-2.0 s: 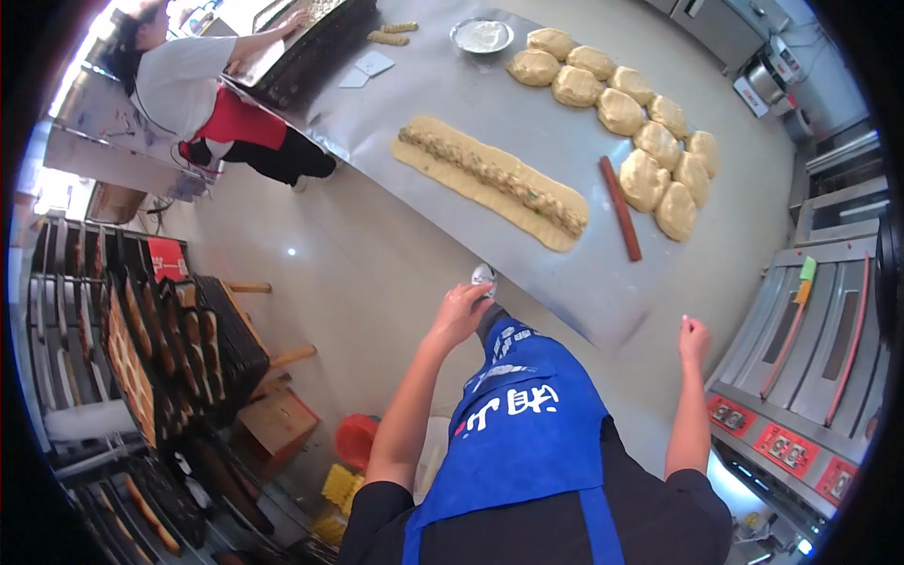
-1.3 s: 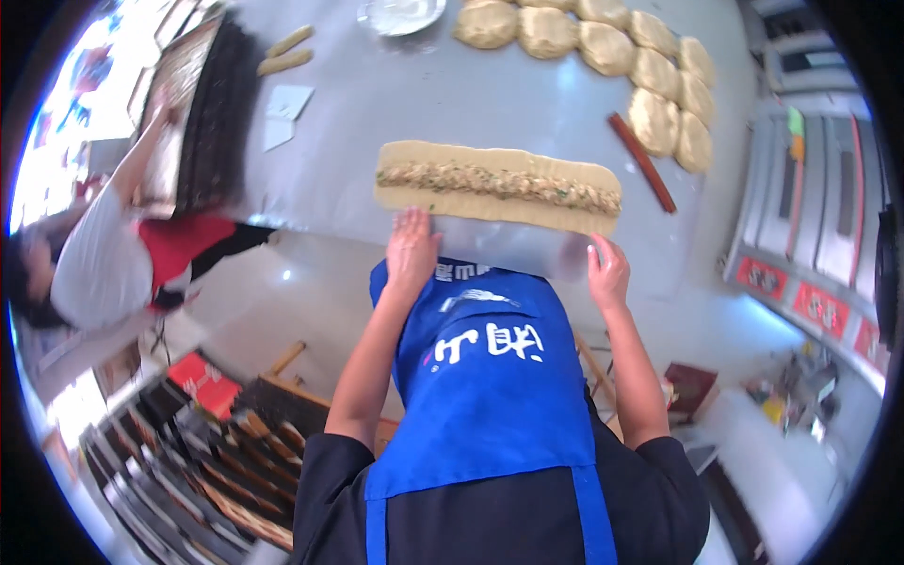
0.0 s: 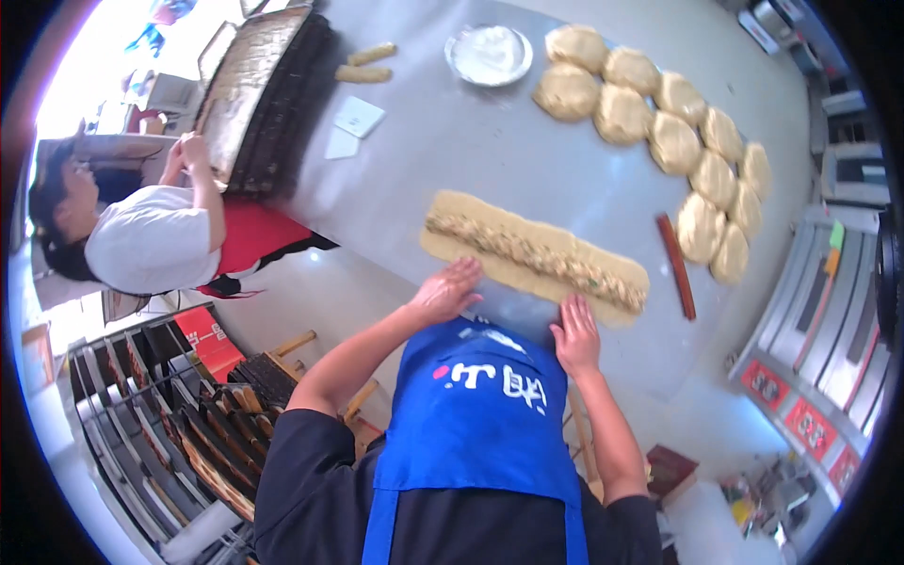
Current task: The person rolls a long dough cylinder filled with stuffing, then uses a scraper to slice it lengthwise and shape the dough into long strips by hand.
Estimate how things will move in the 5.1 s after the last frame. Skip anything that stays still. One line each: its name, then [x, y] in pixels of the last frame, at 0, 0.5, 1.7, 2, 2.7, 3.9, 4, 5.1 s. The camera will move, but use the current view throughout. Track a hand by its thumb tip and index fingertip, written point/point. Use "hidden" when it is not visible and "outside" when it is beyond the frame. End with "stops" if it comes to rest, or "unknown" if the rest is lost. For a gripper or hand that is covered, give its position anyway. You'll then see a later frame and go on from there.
white plastic dough scraper: [359, 116] [365, 116] [552, 169] [496, 191] [444, 242] [575, 212] [544, 226] [596, 298]
left hand: [477, 294]/[478, 273] [372, 139]/[358, 119] [431, 214]/[424, 209] [456, 242]/[435, 204] [444, 238]/[453, 211] [490, 259]/[495, 234] [496, 265]/[496, 237] [566, 303]/[575, 273]
right hand: [555, 323]/[566, 300] [600, 322]/[604, 312] [560, 170]/[565, 161] [506, 190]/[512, 175] [471, 249]/[458, 245] [582, 206]/[587, 192] [558, 237]/[559, 226] [616, 312]/[610, 306]

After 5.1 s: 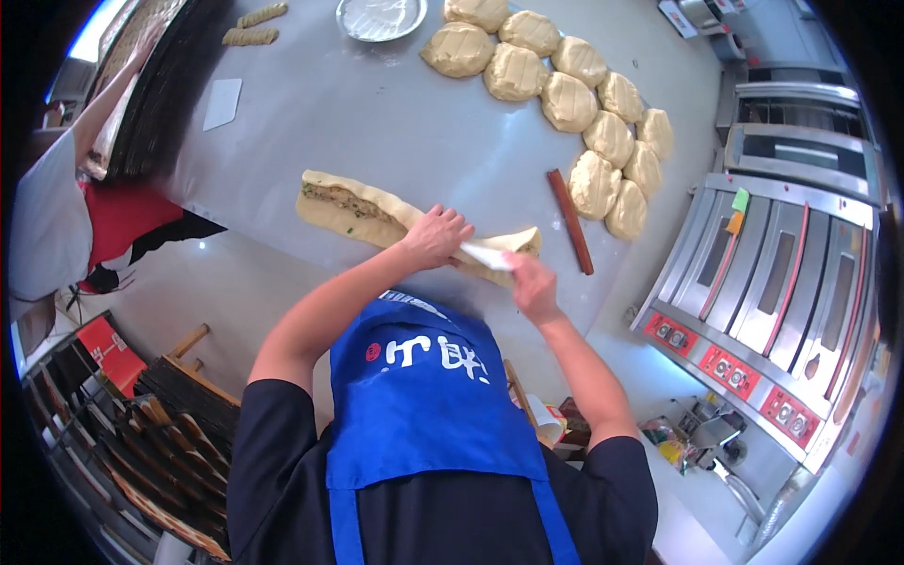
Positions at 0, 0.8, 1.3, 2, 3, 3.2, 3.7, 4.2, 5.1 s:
long stuffed dough roll: [412, 226] [420, 231] [421, 233] [415, 229] [415, 232] [408, 221] [404, 233] [395, 233] [385, 231]
white plastic dough scraper: [487, 256] [557, 258] [530, 197] stops
left hand: [455, 265]/[463, 233] [481, 263]/[506, 252] [485, 270]/[504, 245] [465, 259]/[488, 214] [406, 231]/[415, 190] [379, 216]/[392, 182] [339, 229]/[352, 193] [319, 216]/[329, 186] [316, 243]/[315, 210]
right hand: [510, 269]/[503, 264] [566, 276]/[568, 269] [514, 277]/[524, 246] [483, 270]/[503, 243] [430, 259]/[445, 221] [406, 233]/[421, 196] [375, 241]/[383, 202] [350, 229]/[347, 195] [327, 255]/[321, 213]

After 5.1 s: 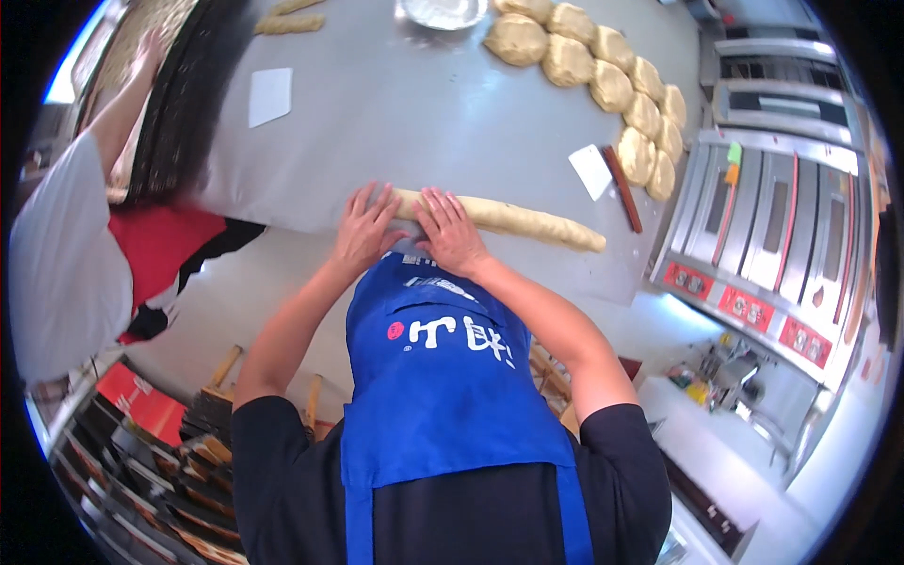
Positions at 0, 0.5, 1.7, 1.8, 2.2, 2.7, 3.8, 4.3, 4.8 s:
long stuffed dough roll: [480, 213] [496, 219] [498, 224] [502, 226] [489, 238] [483, 226] [496, 216] stops
left hand: [405, 233]/[403, 199] [481, 245]/[515, 206] [502, 257]/[518, 201] [473, 243]/[491, 184] [448, 265]/[466, 222] [420, 226]/[419, 195] [488, 239]/[502, 202] [514, 237]/[521, 210] [540, 245]/[547, 222]
right hand: [417, 244]/[414, 201] [531, 235]/[543, 206] [549, 250]/[571, 217] [529, 249]/[551, 205] [476, 257]/[486, 214] [456, 237]/[470, 203] [506, 234]/[521, 207] [535, 245]/[555, 211] [566, 253]/[579, 227]

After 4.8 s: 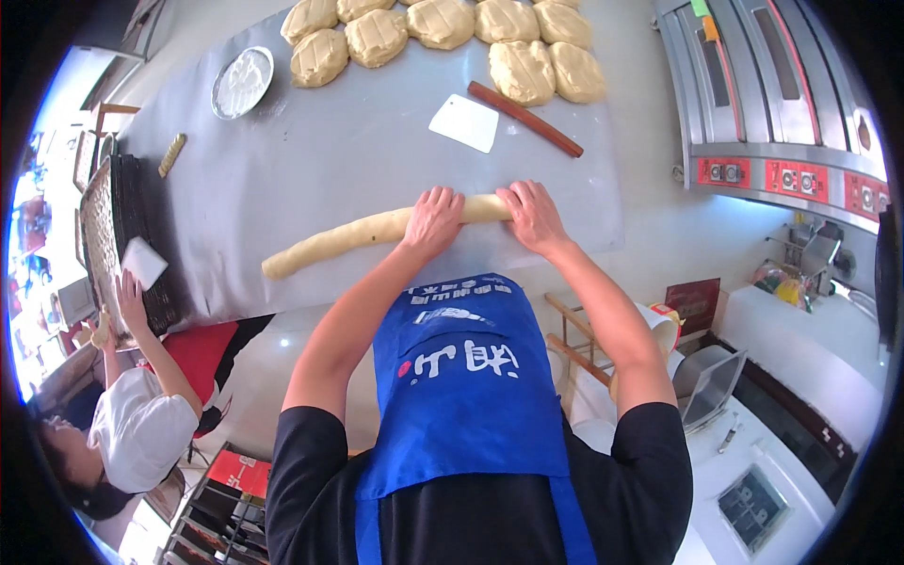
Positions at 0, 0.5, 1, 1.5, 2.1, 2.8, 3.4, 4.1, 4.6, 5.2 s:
long stuffed dough roll: [405, 223] [405, 222] [398, 226] [393, 229] [377, 235] [343, 248] [352, 250] [382, 236] [414, 227] [422, 227]
left hand: [469, 228]/[462, 201] [487, 224]/[483, 188] [431, 191]/[408, 160] [376, 200]/[339, 176] [315, 208]/[276, 191] [234, 276]/[221, 268] [264, 313]/[261, 303] [311, 244]/[297, 223] [462, 234]/[452, 202] [507, 234]/[495, 184]
right hand: [506, 222]/[501, 187] [500, 232]/[501, 193] [463, 171]/[486, 128] [422, 182]/[448, 136] [378, 201]/[391, 156] [298, 268]/[289, 218] [290, 308]/[265, 266] [370, 261]/[378, 211] [493, 240]/[511, 197] [527, 218]/[522, 188]

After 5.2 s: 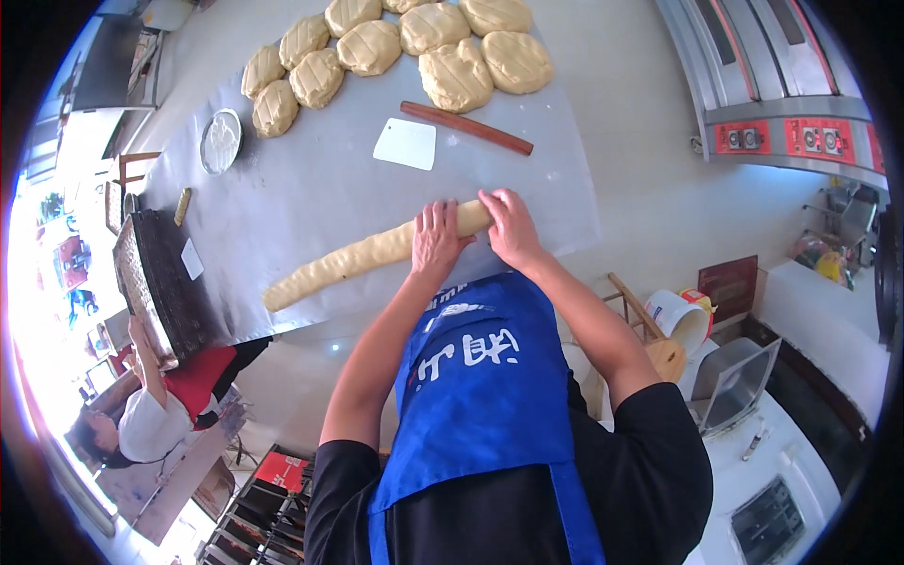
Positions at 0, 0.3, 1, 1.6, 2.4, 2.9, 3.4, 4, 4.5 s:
long stuffed dough roll: [384, 249] [382, 248] [368, 257] [353, 261] [346, 260] [347, 260] [350, 259] [329, 274] [327, 276]
white plastic dough scraper: [405, 144] [405, 144] [405, 144] [387, 171] [304, 253] [360, 234] [270, 287] stops
left hand: [475, 242]/[452, 196] [475, 241]/[456, 195] [468, 238]/[433, 202] [347, 268]/[324, 268] [291, 291]/[287, 295] [319, 264]/[295, 266] [278, 288]/[276, 290] [281, 285]/[282, 286] [282, 287]/[285, 287]
right hand: [490, 225]/[477, 195] [475, 236]/[486, 191] [439, 180]/[448, 152] [395, 166]/[394, 147] [319, 233]/[323, 231] [373, 219]/[380, 215] [282, 272]/[290, 262] [276, 279]/[275, 270] [275, 280]/[275, 271]

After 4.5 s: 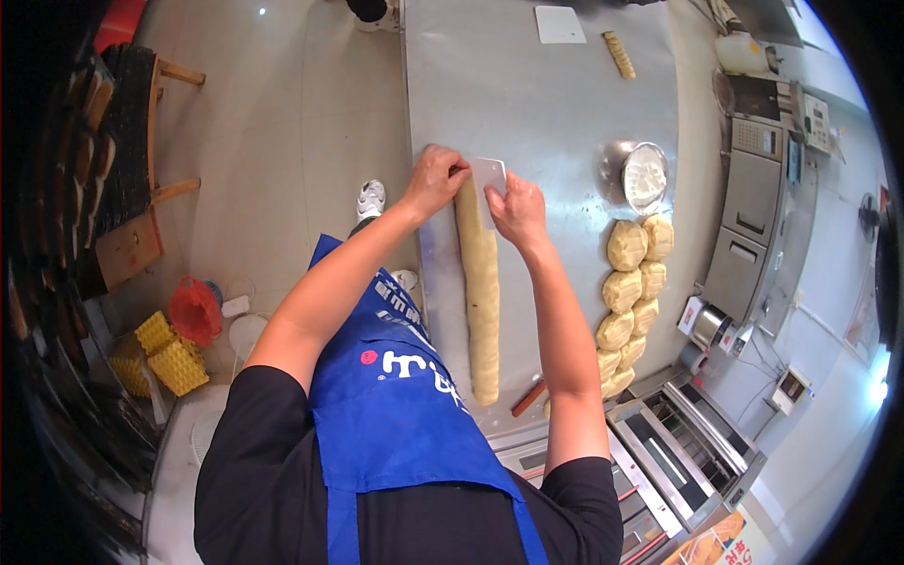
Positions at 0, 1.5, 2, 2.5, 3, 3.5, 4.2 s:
white plastic dough scraper: [489, 186] [489, 222] [481, 217] [488, 227] [491, 262] [483, 251] [490, 290]
left hand: [467, 170]/[462, 167] [454, 252]/[478, 239] [452, 255]/[474, 243] [462, 270]/[480, 255] [458, 290]/[481, 277] [463, 291]/[482, 278] [465, 323]/[487, 311]
right hand: [490, 185]/[498, 186] [487, 213]/[496, 213] [476, 218]/[484, 225] [484, 213]/[493, 216] [486, 250]/[493, 252] [480, 250]/[486, 256] [489, 281]/[495, 281]

